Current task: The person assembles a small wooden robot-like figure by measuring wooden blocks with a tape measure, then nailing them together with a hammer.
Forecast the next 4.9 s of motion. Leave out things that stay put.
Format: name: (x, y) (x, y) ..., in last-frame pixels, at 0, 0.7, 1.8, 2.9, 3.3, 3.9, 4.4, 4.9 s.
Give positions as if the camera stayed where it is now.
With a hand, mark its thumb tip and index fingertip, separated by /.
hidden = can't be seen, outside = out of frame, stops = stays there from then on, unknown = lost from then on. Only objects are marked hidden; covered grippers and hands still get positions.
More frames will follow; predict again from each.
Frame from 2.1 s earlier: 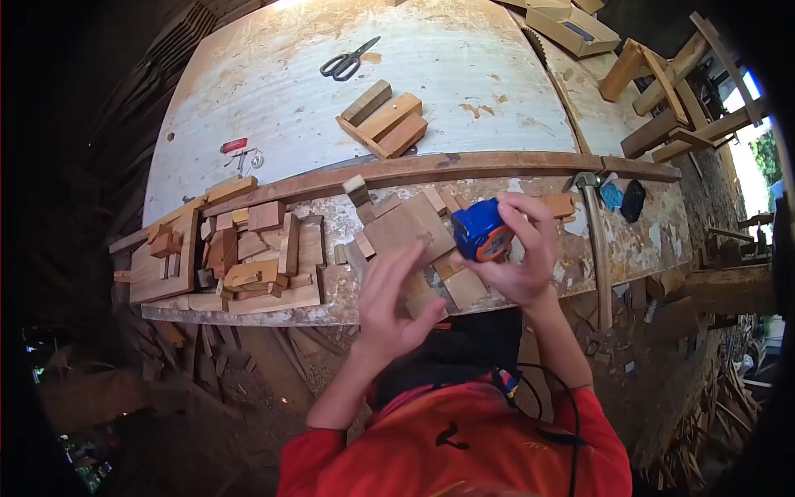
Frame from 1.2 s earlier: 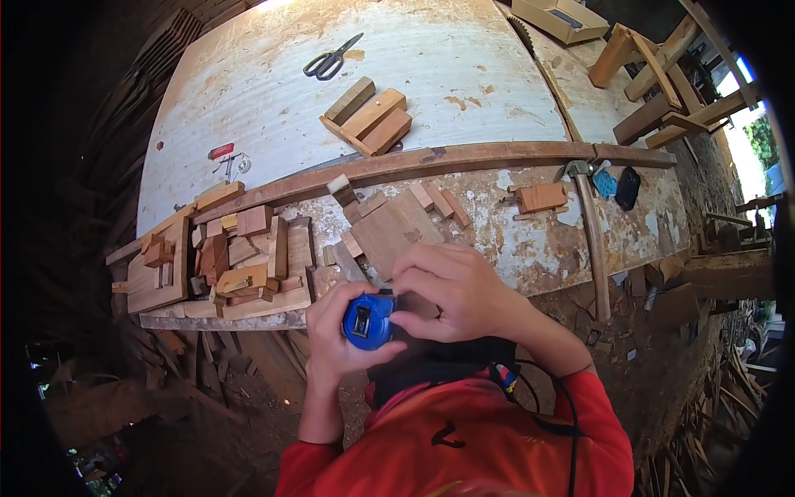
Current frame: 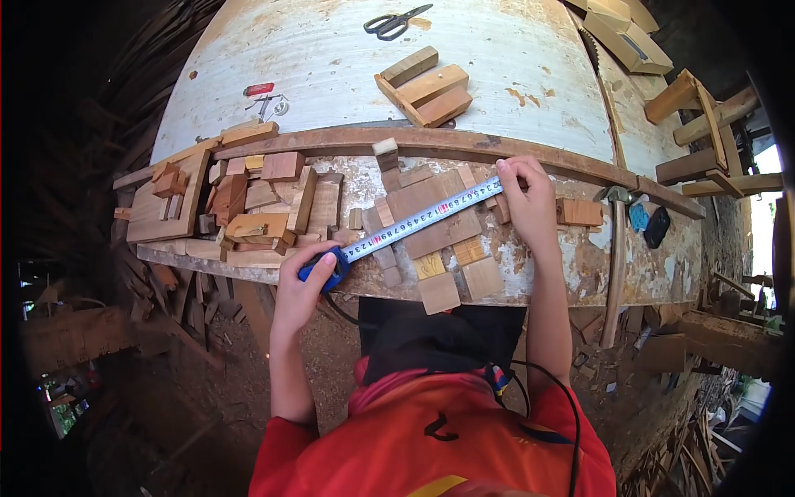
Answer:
blue tape measure: (325, 270) (320, 267) (326, 255) (325, 250) (322, 251) (323, 253) (324, 262) (330, 264)
left hand: (334, 258)/(336, 249) (327, 263)/(330, 238) (340, 246)/(332, 237) (334, 238)/(330, 233) (331, 235)/(330, 235) (330, 237)/(331, 237) (332, 245)/(330, 244) (342, 249)/(335, 244)
right hand: (501, 164)/(502, 177) (500, 167)/(500, 181) (497, 173)/(500, 174) (498, 175)/(499, 173) (501, 181)/(499, 175) (499, 182)/(497, 177) (499, 186)/(500, 187) (518, 172)/(513, 185)

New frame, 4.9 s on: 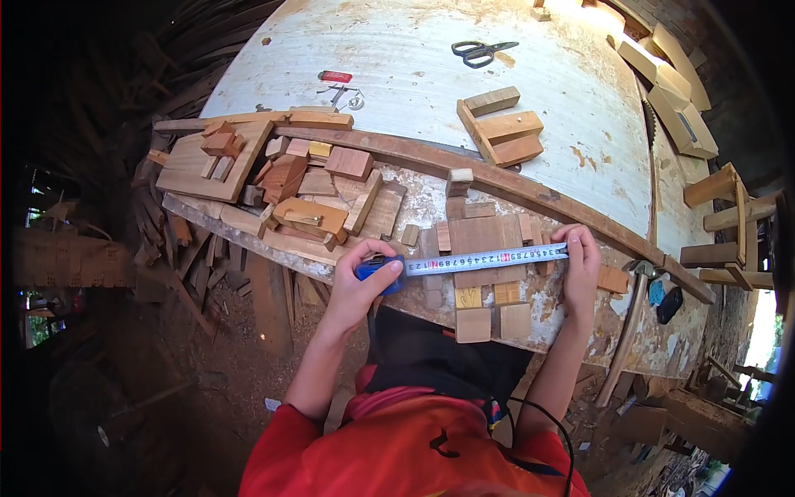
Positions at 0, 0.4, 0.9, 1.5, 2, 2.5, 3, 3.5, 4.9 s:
blue tape measure: (381, 273) (398, 274) (440, 308) (468, 309) (489, 335) (507, 345) (500, 362) (514, 369) (531, 397)
left hand: (401, 263)/(393, 256) (418, 266)/(412, 252) (458, 316)/(458, 297) (453, 303)/(467, 277) (485, 348)/(487, 303) (495, 347)/(499, 320) (482, 318)/(487, 323) (493, 315)/(492, 299) (513, 230)/(509, 217)
right hand: (571, 231)/(563, 242) (600, 230)/(586, 239) (538, 251)/(514, 277) (447, 350)/(475, 262) (478, 363)/(490, 300) (489, 351)/(514, 314) (485, 365)/(505, 328) (495, 367)/(519, 336) (503, 400)/(525, 370)

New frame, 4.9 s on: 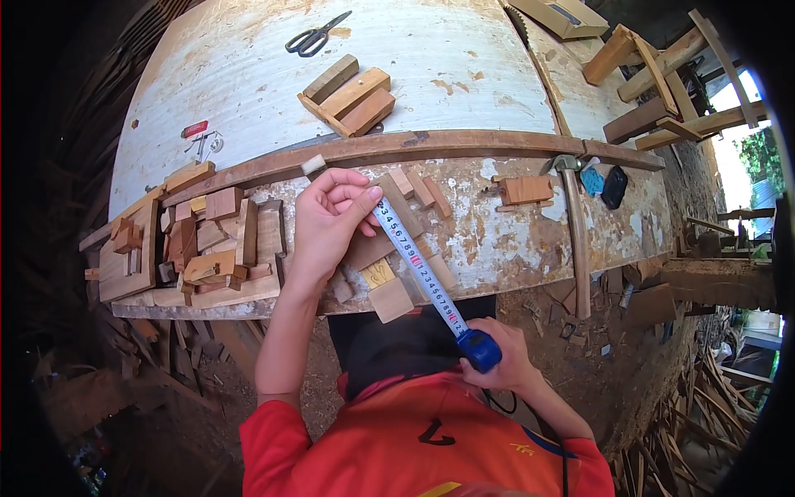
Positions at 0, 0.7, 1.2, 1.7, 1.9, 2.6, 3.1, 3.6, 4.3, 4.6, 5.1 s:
blue tape measure: (479, 349) (484, 351) (484, 342) (477, 344) (480, 346) (489, 371) (488, 373) (490, 371) (491, 364) (494, 360) (528, 268)
left hand: (374, 192)/(367, 181) (382, 186)/(374, 177) (363, 189)/(351, 163) (409, 265)/(403, 229) stops
right hand: (463, 359)/(467, 322) (468, 367)/(467, 320) (465, 355)/(467, 311) (458, 355)/(462, 310) (461, 357)/(465, 311) (474, 384)/(477, 334) (470, 385)/(477, 335) (473, 382)/(480, 341) (470, 372)/(480, 336) (472, 368)/(484, 330) (508, 277)/(523, 240)

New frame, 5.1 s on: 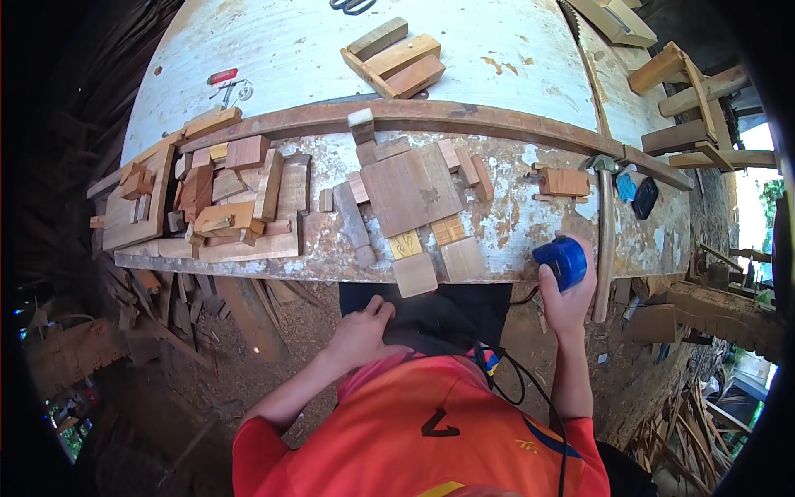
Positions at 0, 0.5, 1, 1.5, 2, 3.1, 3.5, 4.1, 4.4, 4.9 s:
blue tape measure: (562, 262) (577, 187) (606, 177) (619, 180) (640, 214) (627, 223) stops
claw hammer with wooden handle: (606, 231) (606, 231) (606, 231) (606, 231) (606, 231) (606, 231) (600, 215) (617, 235) (591, 221) (592, 215)
left hand: (408, 354)/(387, 316) (387, 350)/(368, 330) (344, 355)/(346, 346) (330, 414)/(333, 404) (343, 403)/(339, 386) (336, 336)/(332, 336) (333, 326)/(328, 319) (319, 293)/(324, 291) (313, 296)/(319, 292) (214, 93)/(212, 93)
right hand: (541, 267)/(561, 233) (562, 192)/(587, 156) (596, 181)/(616, 154) (609, 181)/(631, 159) (631, 216)/(649, 195) (602, 244)/(624, 229) (597, 245)/(622, 223) (604, 242)/(617, 207) (579, 223)/(587, 194) (580, 224)/(599, 203)

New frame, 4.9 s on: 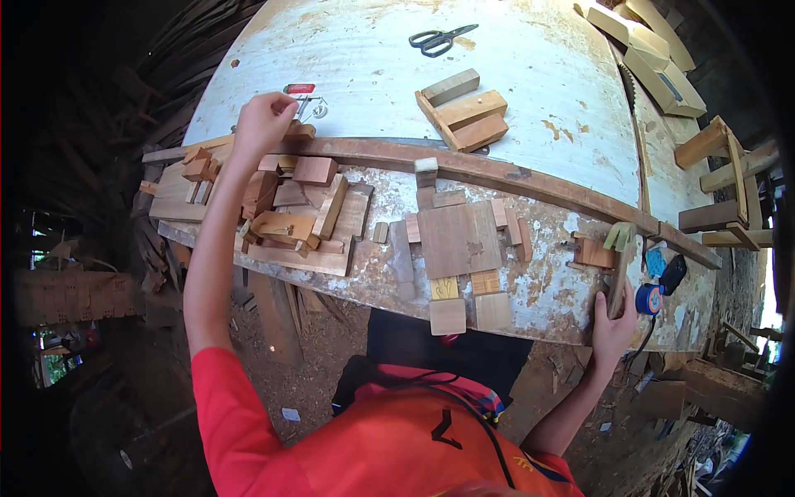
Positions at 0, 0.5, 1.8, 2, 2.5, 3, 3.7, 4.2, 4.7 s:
small metal nail: hidden hidden hidden hidden (357, 83) (429, 231) (424, 231) (423, 238) (443, 216)
left hand: (293, 106)/(290, 105) (299, 110)/(292, 105) (323, 99)/(307, 99) (326, 100)/(308, 98) (352, 82)/(356, 69) (416, 235)/(420, 226) (415, 235)/(417, 226) (413, 241)/(415, 233) (431, 219)/(436, 210)

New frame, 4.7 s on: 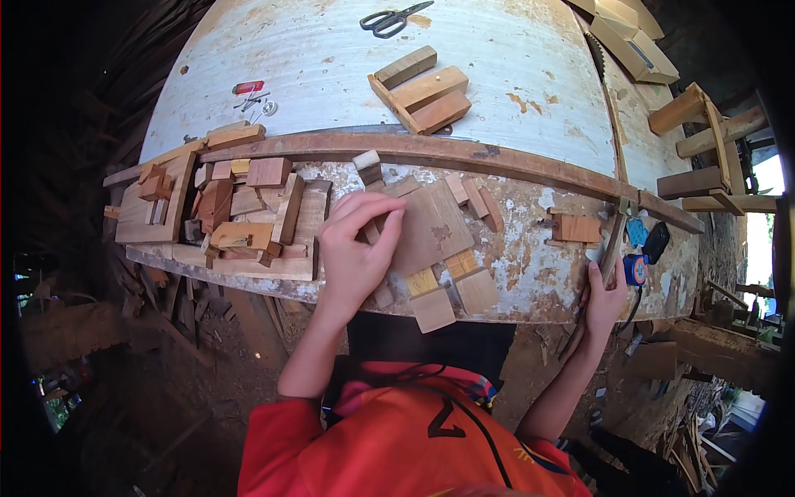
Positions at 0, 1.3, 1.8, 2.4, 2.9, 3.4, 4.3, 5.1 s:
claw hammer with wooden handle: (609, 263) (608, 265) (608, 265) (609, 264) (608, 266) (609, 265) (574, 279) (522, 304)
small metal nail: (406, 207) (431, 198) (429, 197) (429, 196) (433, 197) (427, 195) (422, 198) (440, 211)
left hand: (394, 211)/(398, 202) (417, 204)/(424, 194) (418, 200)/(424, 192) (420, 201)/(424, 192) (425, 202)/(428, 192) (420, 201)/(425, 184) (415, 199)/(408, 157) (432, 213)/(440, 172)
right hand: (594, 263)/(608, 248) (594, 262)/(607, 247) (594, 262)/(607, 247) (594, 263)/(608, 248) (594, 262)/(607, 247) (595, 262)/(607, 248) (562, 281)/(573, 255) (505, 328)/(510, 289)

